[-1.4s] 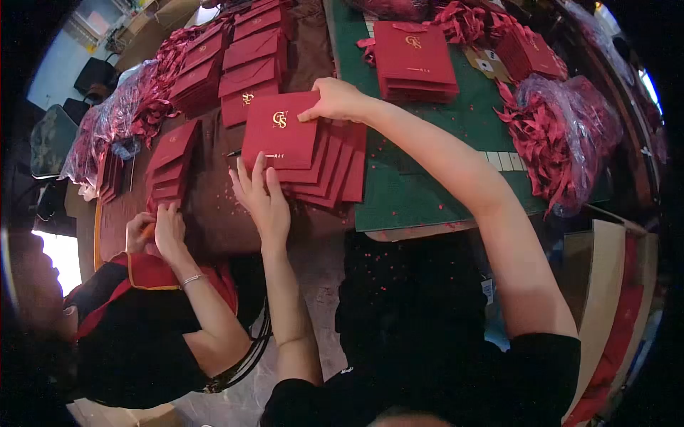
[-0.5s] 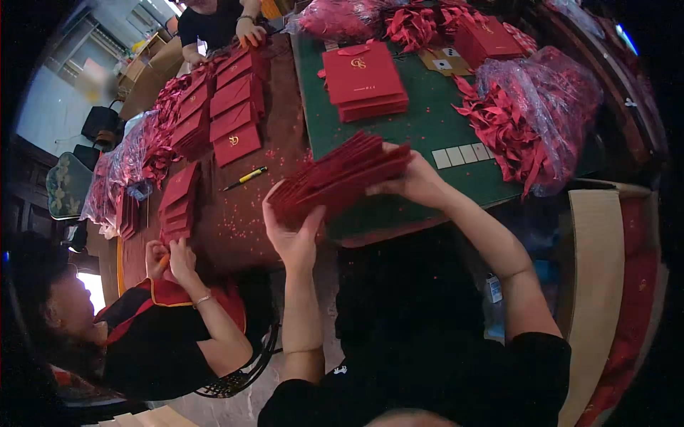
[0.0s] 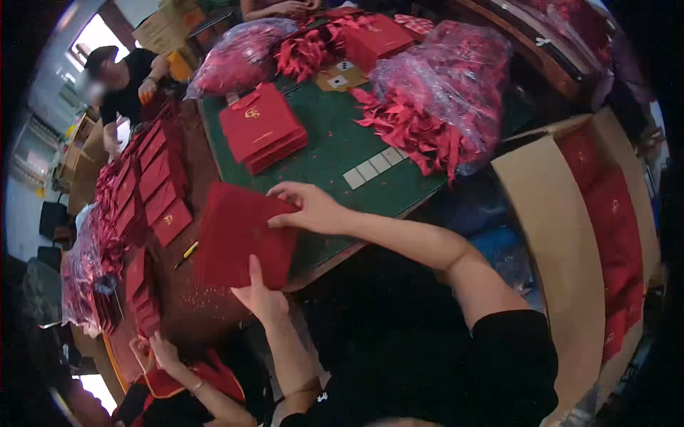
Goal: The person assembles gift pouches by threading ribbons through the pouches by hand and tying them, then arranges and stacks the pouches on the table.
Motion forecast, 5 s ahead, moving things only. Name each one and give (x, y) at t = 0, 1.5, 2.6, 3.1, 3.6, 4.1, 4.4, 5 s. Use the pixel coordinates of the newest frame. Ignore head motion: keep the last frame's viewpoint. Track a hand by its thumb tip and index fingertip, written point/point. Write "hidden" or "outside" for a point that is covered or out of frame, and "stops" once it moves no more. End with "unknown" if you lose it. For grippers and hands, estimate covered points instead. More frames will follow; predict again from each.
stack of flat red gift pouches: (245, 239) (224, 255) stops
red gift pouch with gold logo: (246, 236) (326, 208) (326, 208) (326, 208) (326, 208) (326, 208) (326, 208) (331, 226)
red gift pouch with ribbon handles: hidden hidden (417, 9) (403, 29) (407, 8) (415, 8) (413, 22) (413, 22)
left hand: (251, 255)/(226, 250) (205, 270)/(186, 270) (339, 241)/(336, 215) (331, 225)/(326, 199) (343, 212)/(342, 185) (339, 217)/(337, 191) (340, 244)/(336, 216) (361, 260)/(342, 236)
right hand: (270, 226)/(269, 199) (338, 175)/(337, 162) outside (424, 45)/(418, 47) (423, 22)/(414, 19) (422, 10)/(422, 6) outside (409, 23)/(406, 25)

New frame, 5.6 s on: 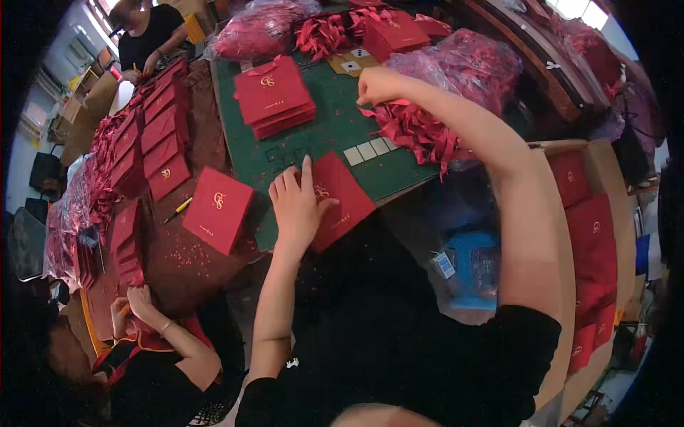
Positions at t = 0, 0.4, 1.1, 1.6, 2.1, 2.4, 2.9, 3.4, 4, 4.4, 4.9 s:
red gift pouch with gold logo: (330, 201) (323, 200) (320, 201) (323, 201) (324, 201) (329, 194) (350, 194) (348, 194) (349, 193) (342, 180) (343, 179)
red satin ribbon: (374, 113) (379, 115) (362, 168) (362, 176) (369, 177) (374, 178) (372, 198) (327, 187) (313, 191) (338, 185) (357, 195)
left hand: (332, 200)/(309, 159) (289, 193)/(284, 185) (292, 197)/(283, 187) (294, 198)/(287, 186) (294, 200)/(286, 185) (296, 193)/(286, 181) (310, 187)/(313, 171) (298, 198)/(300, 194) (334, 214)/(319, 189) (327, 203)/(310, 180) (325, 200)/(307, 177)
right hand: (363, 106)/(369, 99) (362, 104)/(368, 99) (387, 105)/(363, 108) (299, 187)/(302, 184) (298, 193)/(303, 193) (301, 188)/(308, 186) (319, 181)/(324, 181) (325, 190)/(335, 192) (323, 189)/(332, 189) (353, 195)/(356, 191) (386, 223)/(381, 227)

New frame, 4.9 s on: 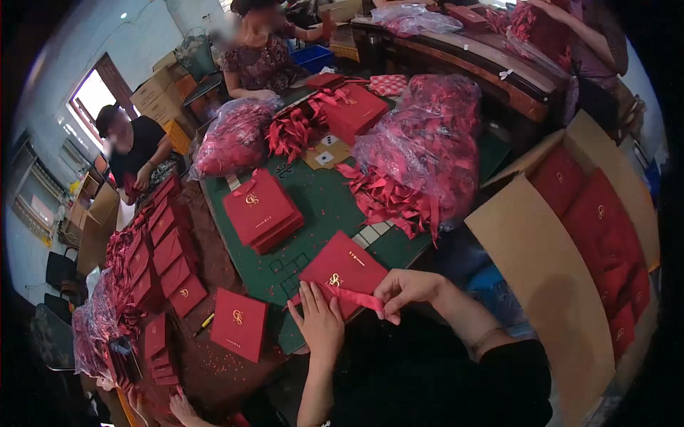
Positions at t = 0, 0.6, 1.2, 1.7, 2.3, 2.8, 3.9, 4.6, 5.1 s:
red satin ribbon: (353, 297) (328, 276) (331, 272) (331, 270) (314, 277) (319, 276) (316, 286) (318, 285) (317, 293)
left hand: (331, 300)/(310, 284) (325, 306)/(309, 292) (327, 315)/(319, 306) (332, 314)/(329, 304) (329, 312)/(324, 301) (329, 312)/(325, 299) (339, 315)/(336, 307) (341, 321)/(333, 313) (340, 329)/(338, 324)
right hand: (384, 314)/(383, 318) (328, 294)/(326, 292) (336, 298)/(334, 294) (338, 298)/(333, 292) (334, 287)/(334, 284) (337, 298)/(338, 293) (341, 310)/(341, 303) (341, 311)/(336, 301) (334, 276)/(339, 278)

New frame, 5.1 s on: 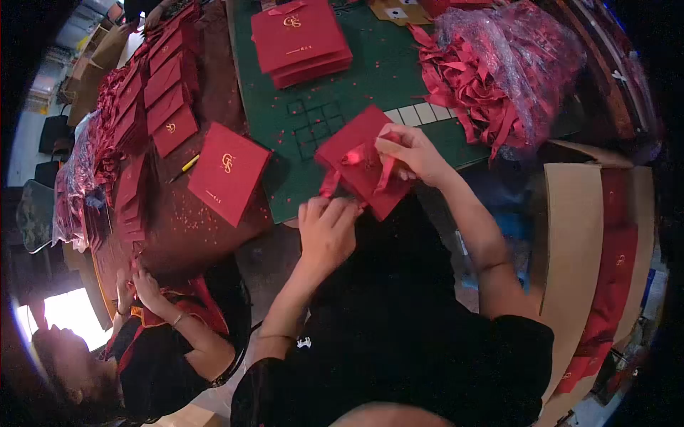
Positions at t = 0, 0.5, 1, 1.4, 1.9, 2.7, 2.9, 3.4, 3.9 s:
red gift pouch with gold logo: (373, 161) (368, 163) (391, 183) (379, 170) (381, 164) (388, 169) (379, 171) (374, 174) (374, 174)
red satin ribbon: (352, 159) (325, 201) (348, 238) (345, 197) stops
red satin ribbon: hidden hidden hidden hidden (428, 36) (428, 79) (422, 82) (424, 94) (481, 198)
left hand: (353, 214)/(355, 208) (292, 230)/(295, 223) (304, 257)/(299, 253) (289, 207)/(295, 180) (330, 173)/(338, 154) (342, 178)/(349, 169) (332, 180)/(337, 170) (331, 181)/(335, 172) (328, 179)/(331, 168)
right hand: (376, 144)/(379, 150) (364, 142)/(374, 151) (422, 197)/(413, 177) (358, 111)/(370, 93) (413, 59)/(413, 58) (443, 82)/(438, 77) (412, 88)/(406, 84) (449, 128)/(444, 84) (520, 155)/(496, 133)

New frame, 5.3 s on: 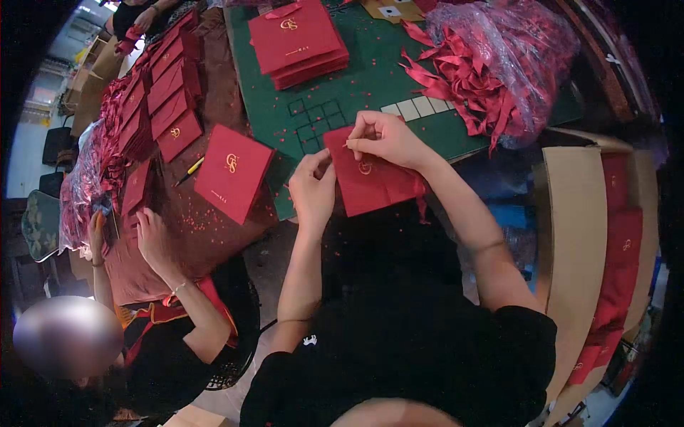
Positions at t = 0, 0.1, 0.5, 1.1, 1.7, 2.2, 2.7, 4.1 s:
red gift pouch with gold logo: (373, 168) (373, 167) (374, 167) (375, 172) (380, 174) (381, 174) (381, 178) (375, 148)
red satin ribbon: (343, 180) (343, 180) (343, 180) (343, 180) (343, 180) (343, 180) (337, 204) (294, 194)
red satin ribbon: (419, 195) (419, 194) (419, 193) (405, 166) (404, 164) (405, 167) (387, 169) (361, 183)
left hand: (332, 163)/(329, 150) (332, 165)/(329, 150) (329, 165)/(330, 152) (332, 168)/(332, 159) (330, 167)/(332, 155) (336, 169)/(337, 161) (313, 179)/(310, 174) (353, 189)/(338, 156)
right hand: (349, 144)/(356, 142) (348, 147)/(357, 146) (349, 154)/(356, 151) (345, 158)/(352, 155) (344, 161)/(349, 157) (340, 164)/(347, 161) (350, 169)/(353, 152) (397, 254)/(390, 254)

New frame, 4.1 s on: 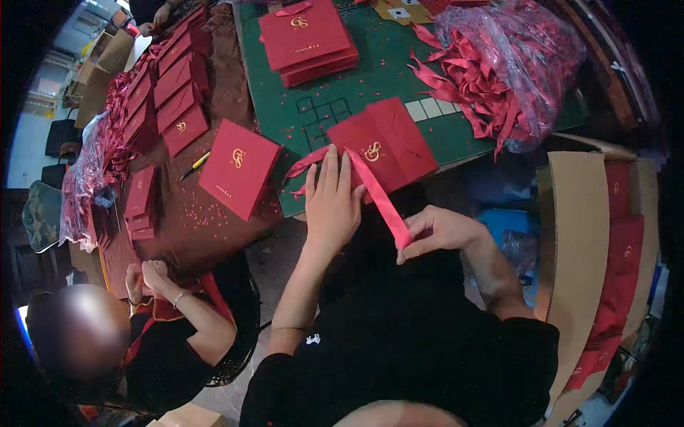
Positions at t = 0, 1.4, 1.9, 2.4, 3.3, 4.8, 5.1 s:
red gift pouch with gold logo: (383, 147) (382, 150) (381, 153) (372, 166) (325, 2) (306, 23) (306, 23)
red satin ribbon: (300, 191) hidden hidden hidden outside hidden hidden
red satin ribbon: (369, 181) (359, 133) (351, 148) (355, 138) outside hidden hidden
red gift pouch with gold logo: (239, 168) (239, 168) (239, 168) (239, 168) (239, 168) (245, 161) (288, 156)
left hand: (360, 187)/(345, 154) (356, 190)/(355, 178) (363, 195)/(362, 183) (347, 200)/(345, 193) (240, 200)/(219, 184) (258, 196)/(242, 179) (316, 214)/(301, 197)
right hand: (402, 253)/(395, 253) (368, 178)/(372, 175) (368, 187)/(367, 182) (407, 197)/(395, 164) outside (262, 118)/(284, 120) (304, 126)/(295, 119)

